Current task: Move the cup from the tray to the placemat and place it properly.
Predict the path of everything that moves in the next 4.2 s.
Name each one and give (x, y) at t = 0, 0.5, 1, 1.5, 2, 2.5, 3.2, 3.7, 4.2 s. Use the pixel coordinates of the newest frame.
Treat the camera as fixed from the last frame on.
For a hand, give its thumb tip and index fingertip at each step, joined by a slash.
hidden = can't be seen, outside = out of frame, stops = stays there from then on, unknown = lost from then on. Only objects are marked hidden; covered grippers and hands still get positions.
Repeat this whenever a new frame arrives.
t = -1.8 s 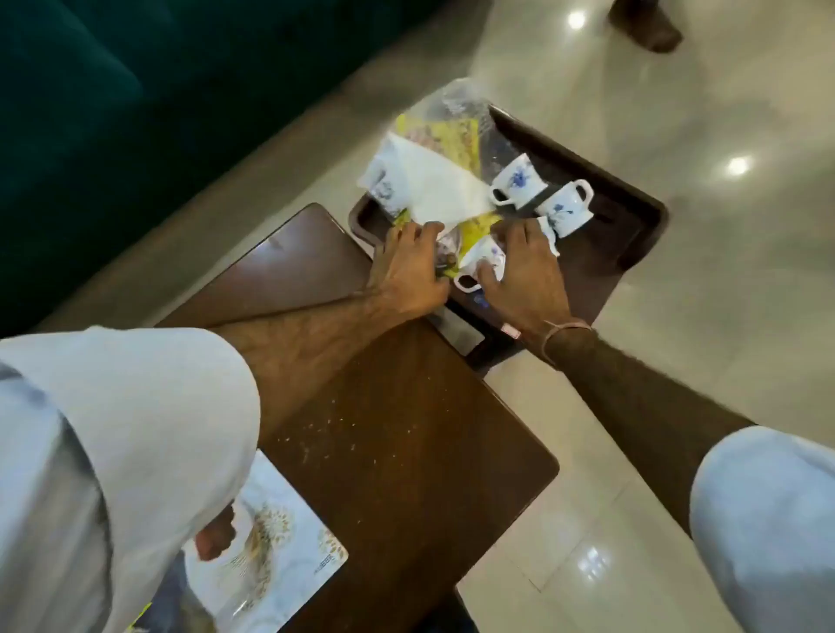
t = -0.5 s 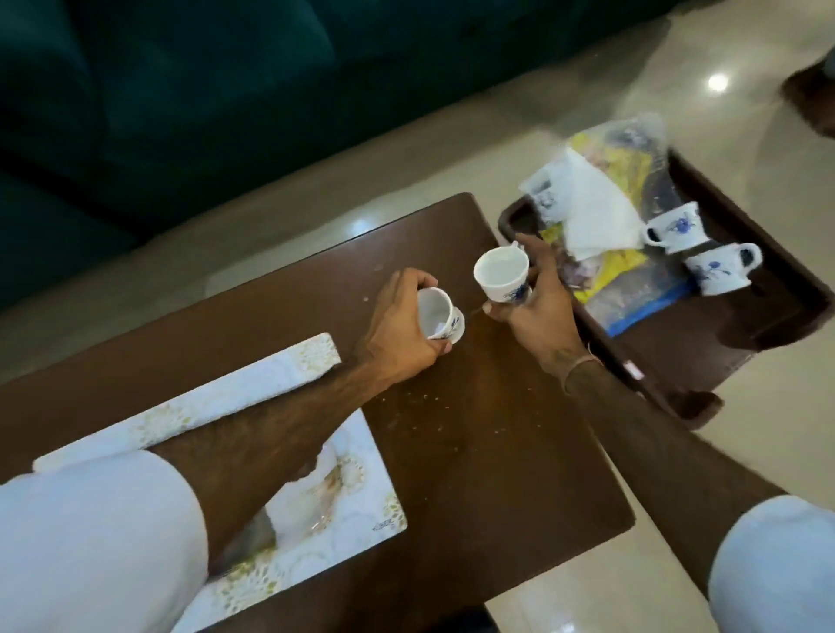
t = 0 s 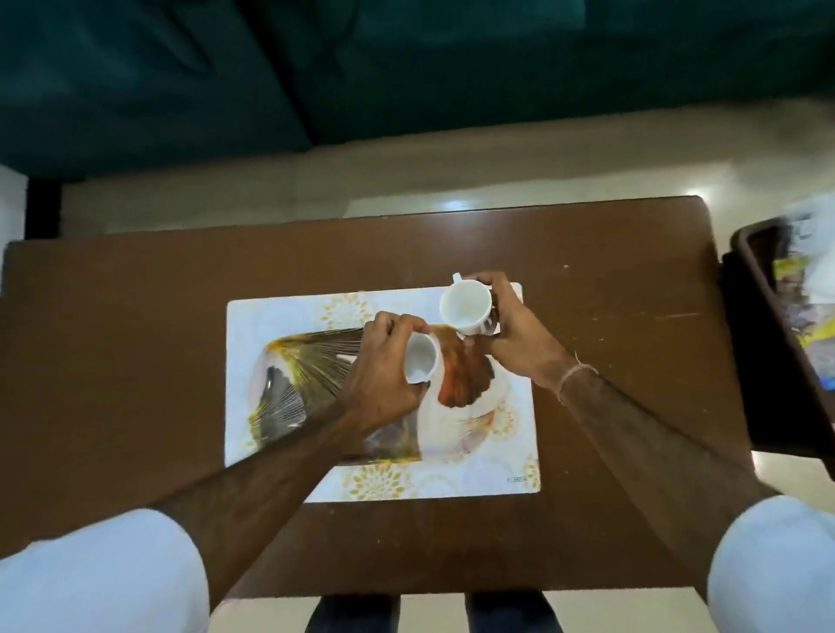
white cup with blue flowers: (417, 356) (351, 430) stops
white cup with blue flowers: (467, 305) (356, 375) (356, 377) hidden hidden hidden hidden hidden (344, 369)
white cup with blue flowers: outside outside outside outside outside outside outside outside (610, 291)
white cup with blue flowers: outside outside outside outside outside outside outside outside (675, 297)
left hand: (434, 382)/(428, 330) (351, 461)/(336, 404) (364, 459)/(314, 390) (411, 335)/(389, 291) (667, 302)/(647, 251) outside outside outside (636, 327)/(609, 271)
right hand: (466, 342)/(468, 287) (359, 403)/(339, 357) (358, 402)/(326, 357) (444, 326)/(431, 287) (694, 302)/(700, 262) outside outside outside (647, 329)/(687, 272)

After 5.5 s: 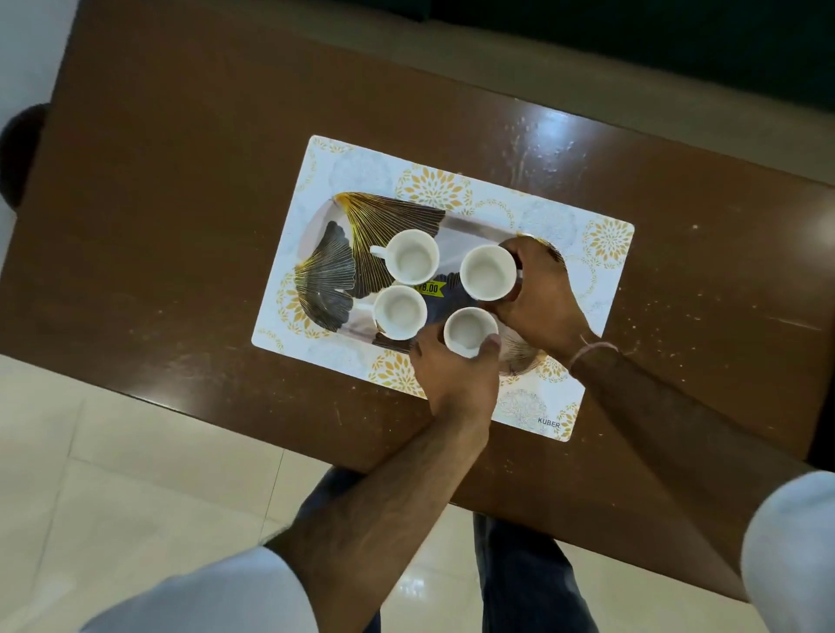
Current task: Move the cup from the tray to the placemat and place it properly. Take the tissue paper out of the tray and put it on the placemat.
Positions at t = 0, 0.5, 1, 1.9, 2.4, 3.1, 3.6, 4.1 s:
white cup with blue flowers: (470, 333) (458, 322) stops
white cup with blue flowers: (488, 273) (468, 268) (467, 264) hidden hidden hidden hidden hidden
left hand: (497, 336)/(451, 322) (461, 341)/(457, 340) (518, 362)/(523, 366) (775, 309)/(786, 258) outside outside outside outside
right hand: (475, 299)/(498, 256) (464, 291)/(479, 250) (484, 297)/(482, 233) outside outside outside unknown

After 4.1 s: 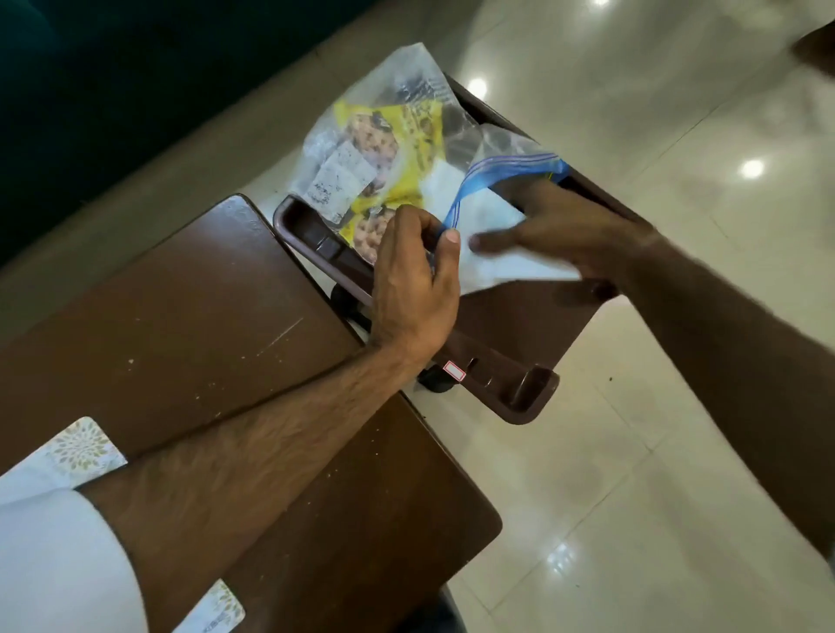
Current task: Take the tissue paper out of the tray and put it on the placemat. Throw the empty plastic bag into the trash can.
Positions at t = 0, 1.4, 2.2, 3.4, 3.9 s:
white tissue paper: (496, 241) outside outside outside outside
clear zip bag with blue seal: (411, 157) (460, 180) stops
left hand: (449, 231)/(440, 234) outside outside outside (196, 404)/(156, 352)
right hand: (466, 239)/(475, 223) outside (85, 598)/(89, 531) (64, 625)/(54, 557) (229, 360)/(223, 306)

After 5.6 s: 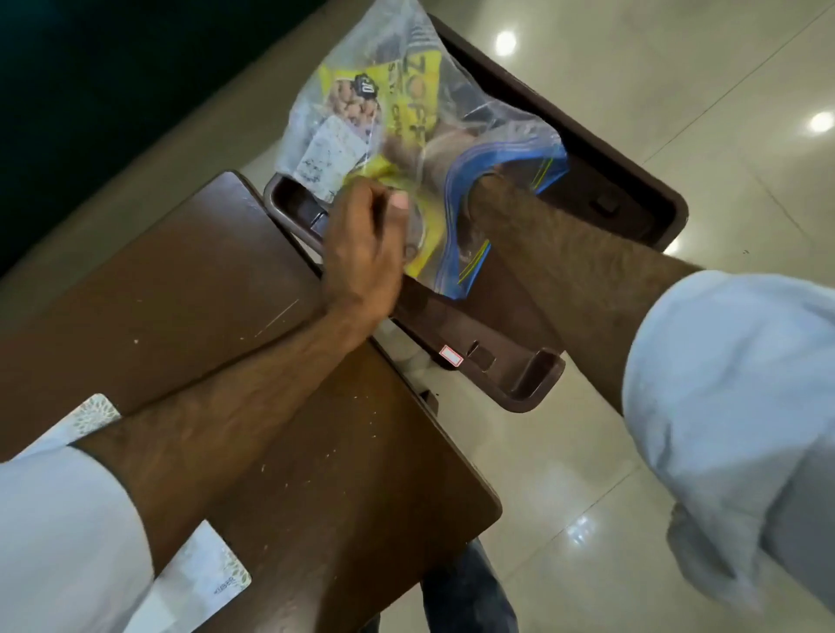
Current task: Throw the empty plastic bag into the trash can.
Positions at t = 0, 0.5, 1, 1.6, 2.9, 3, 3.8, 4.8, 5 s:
clear zip bag with blue seal: (417, 150) (451, 173) (408, 149) (348, 159) hidden hidden hidden outside outside
yellow soya chunks packet: (415, 228) (415, 228) (482, 295) (467, 306) (467, 306) (467, 306) hidden hidden hidden
yellow soya chunks packet: hidden hidden (450, 172) (555, 191) hidden hidden hidden hidden hidden
left hand: (398, 194)/(390, 205) (338, 187)/(303, 179) (294, 146)/(321, 157) (257, 168)/(263, 184) unknown

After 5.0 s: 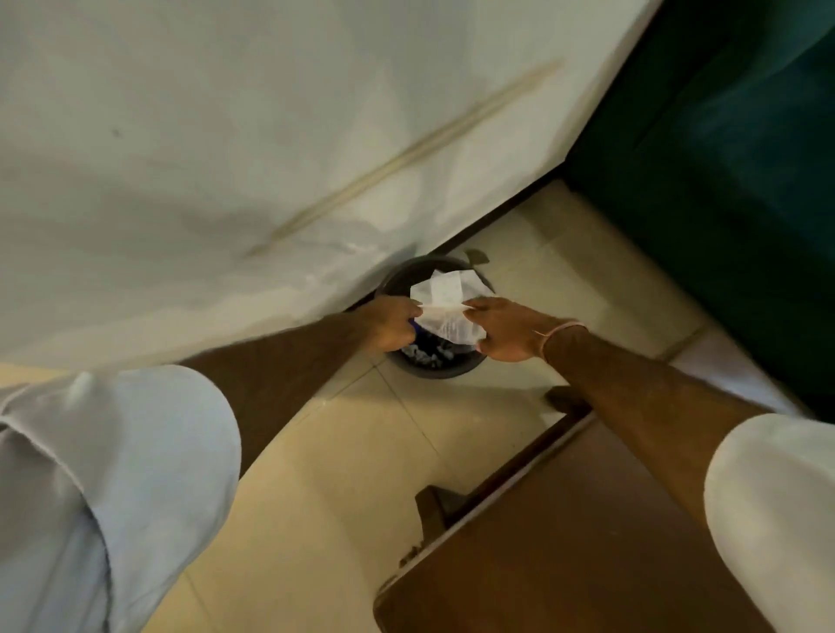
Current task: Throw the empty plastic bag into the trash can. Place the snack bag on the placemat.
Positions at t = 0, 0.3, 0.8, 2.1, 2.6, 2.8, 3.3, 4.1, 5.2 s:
clear zip bag with blue seal: (450, 304) (426, 327) (430, 328) (448, 346) (448, 346) (448, 346) (448, 346) hidden hidden
left hand: (410, 335)/(420, 317) (405, 353)/(397, 350) (418, 353)/(412, 345) outside unknown
right hand: (480, 343)/(465, 307) (445, 361)/(439, 340) (442, 357)/(442, 353) outside unknown

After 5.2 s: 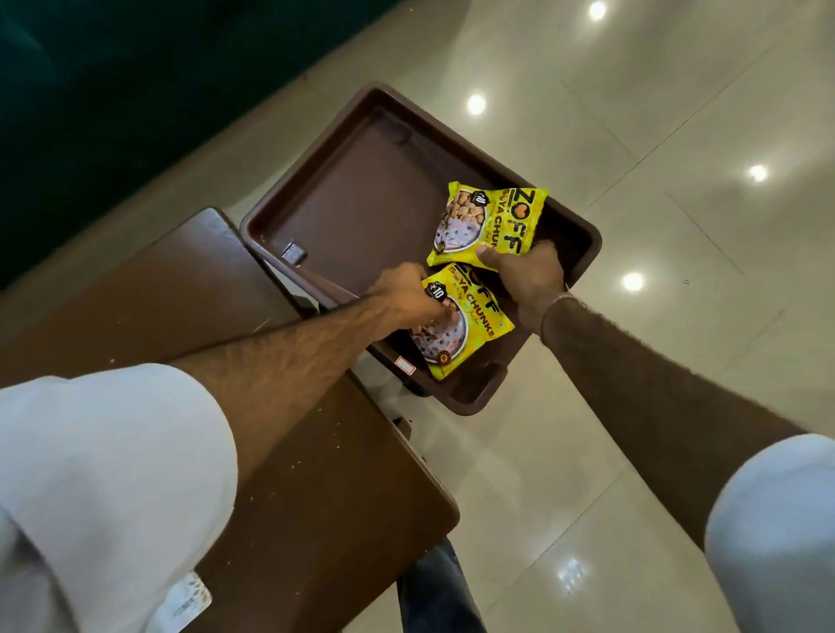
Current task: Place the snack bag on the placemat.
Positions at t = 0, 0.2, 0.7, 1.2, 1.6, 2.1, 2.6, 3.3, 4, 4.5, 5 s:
white tissue paper: outside outside outside outside outside outside outside (42, 624) outside outside (59, 626)
yellow soya chunks packet: (457, 320) (446, 314) (304, 267) outside outside outside outside stops
yellow soya chunks packet: (487, 224) (482, 213) (353, 150) outside outside outside outside outside (62, 577) (150, 597) outside
left hand: (456, 320)/(433, 295) (451, 309)/(426, 294) (309, 288)/(295, 264) outside outside outside outside outside/(82, 599) outside outside/(58, 624) (73, 613)/(16, 584)
right hand: (481, 245)/(507, 249) (475, 233)/(486, 232) (389, 172)/(391, 146) (72, 283)/(98, 268) outside/(27, 464) outside/(33, 549) (21, 579)/(64, 532) (73, 503)/(61, 495) (129, 504)/(129, 487) (199, 539)/(177, 541) (90, 542)/(111, 559)

